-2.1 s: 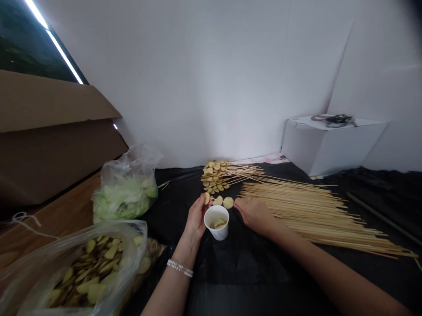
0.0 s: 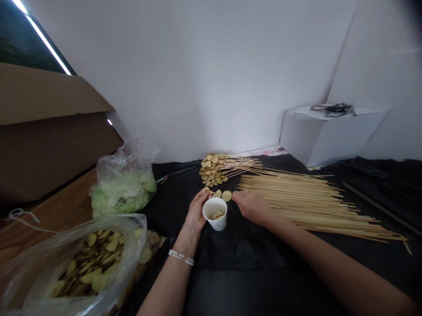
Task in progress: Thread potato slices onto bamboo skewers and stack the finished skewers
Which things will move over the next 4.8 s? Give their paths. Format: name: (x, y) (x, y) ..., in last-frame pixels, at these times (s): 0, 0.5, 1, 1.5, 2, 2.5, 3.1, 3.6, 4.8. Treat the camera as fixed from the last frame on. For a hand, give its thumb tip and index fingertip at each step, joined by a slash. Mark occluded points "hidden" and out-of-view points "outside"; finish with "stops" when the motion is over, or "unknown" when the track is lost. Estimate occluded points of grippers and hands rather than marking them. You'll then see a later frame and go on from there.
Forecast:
left hand: (210, 192)/(207, 190) (209, 190)/(206, 188) (207, 190)/(205, 185) (202, 190)/(199, 186) (201, 190)/(199, 186) (201, 190)/(200, 187) (203, 191)/(202, 188) (205, 191)/(205, 191) (203, 190)/(202, 187)

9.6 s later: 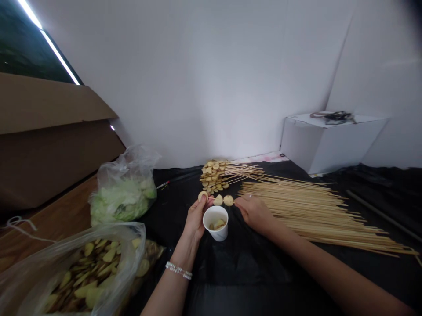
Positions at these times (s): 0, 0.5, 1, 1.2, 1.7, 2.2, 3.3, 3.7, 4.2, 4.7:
left hand: (207, 195)/(209, 196) (210, 197)/(212, 198) (212, 198)/(213, 200) (213, 198)/(214, 200) (210, 197)/(210, 198) (212, 198)/(213, 200) stops
right hand: (238, 205)/(236, 211) (239, 205)/(237, 211) (238, 207)/(235, 211) (238, 207)/(236, 213) (235, 207)/(235, 215) (238, 207)/(236, 212) (236, 209)/(238, 218) (235, 210)/(235, 217) stops

